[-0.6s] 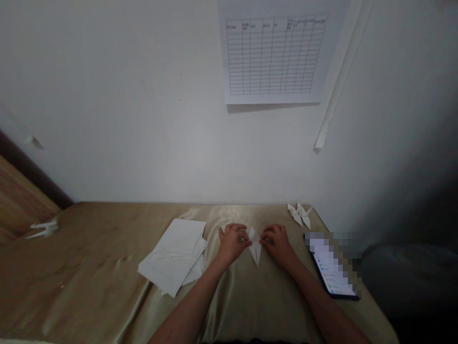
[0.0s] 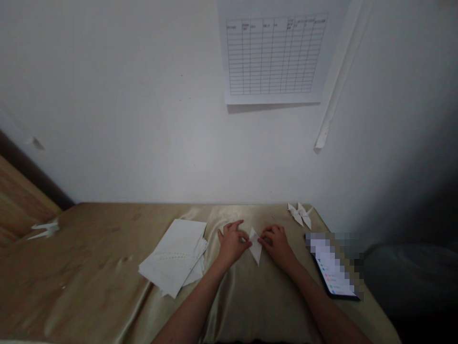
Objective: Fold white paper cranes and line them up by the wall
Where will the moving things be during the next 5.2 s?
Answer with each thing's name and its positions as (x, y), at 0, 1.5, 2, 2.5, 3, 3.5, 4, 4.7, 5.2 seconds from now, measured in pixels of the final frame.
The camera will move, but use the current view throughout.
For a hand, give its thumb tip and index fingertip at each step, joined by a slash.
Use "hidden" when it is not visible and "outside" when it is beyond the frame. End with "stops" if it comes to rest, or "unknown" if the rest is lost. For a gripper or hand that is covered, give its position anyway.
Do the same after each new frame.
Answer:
white folded origami paper: (255, 245) (254, 244) (255, 244) (255, 244) (253, 245) (254, 245) (255, 244) (251, 237) (249, 237)
left hand: (250, 245)/(248, 243) (248, 245)/(250, 242) (252, 253)/(250, 242) (255, 266)/(249, 240) (247, 252)/(249, 242) (247, 251)/(249, 247) (249, 252)/(251, 243) (257, 251)/(259, 236) (257, 245)/(256, 231)
right hand: (260, 239)/(260, 240) (261, 240)/(261, 239) (260, 245)/(261, 240) (258, 259)/(261, 241) (257, 252)/(260, 241) (261, 252)/(260, 239) (257, 255)/(258, 238) (263, 244)/(259, 240) (263, 244)/(260, 240)

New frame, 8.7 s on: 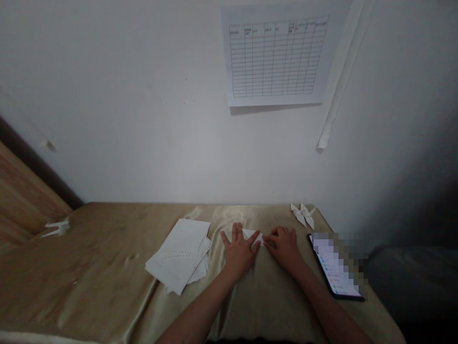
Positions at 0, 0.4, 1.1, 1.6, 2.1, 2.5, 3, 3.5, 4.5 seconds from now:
left hand: (260, 241)/(258, 229) (255, 238)/(255, 228) (251, 237)/(246, 223) (247, 236)/(242, 218) (253, 245)/(257, 237) (254, 247)/(257, 239) (254, 242)/(255, 239) stops
right hand: (266, 242)/(264, 239) (266, 242)/(264, 239) (268, 241)/(264, 239) (274, 242)/(264, 237) (276, 238)/(265, 234) (264, 244)/(259, 243) (262, 244)/(259, 245) (262, 239)/(260, 242) (263, 239)/(264, 238)

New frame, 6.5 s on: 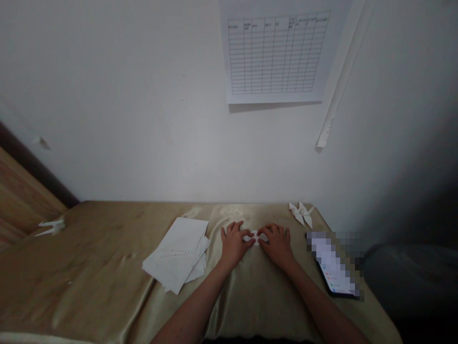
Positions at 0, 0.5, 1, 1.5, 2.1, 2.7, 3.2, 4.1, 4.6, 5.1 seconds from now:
right hand: (260, 239)/(259, 235) (268, 241)/(261, 231) (267, 240)/(261, 234) (264, 238)/(263, 237) (270, 238)/(259, 230) (267, 240)/(260, 235) (264, 242)/(258, 239) (263, 238)/(260, 239) stops

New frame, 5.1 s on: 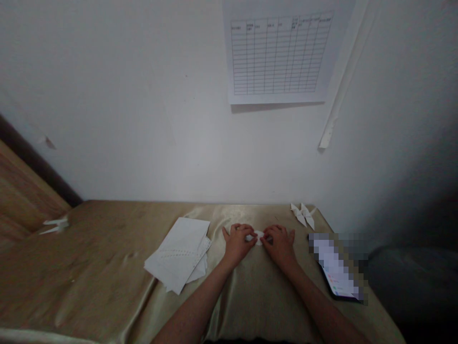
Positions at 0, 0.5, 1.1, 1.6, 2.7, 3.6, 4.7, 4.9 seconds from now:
right hand: (264, 237)/(264, 240) (265, 238)/(264, 239) (265, 238)/(263, 237) (271, 239)/(263, 236) (267, 240)/(265, 234) (266, 235)/(263, 229) (271, 237)/(266, 237) (271, 242)/(266, 243)

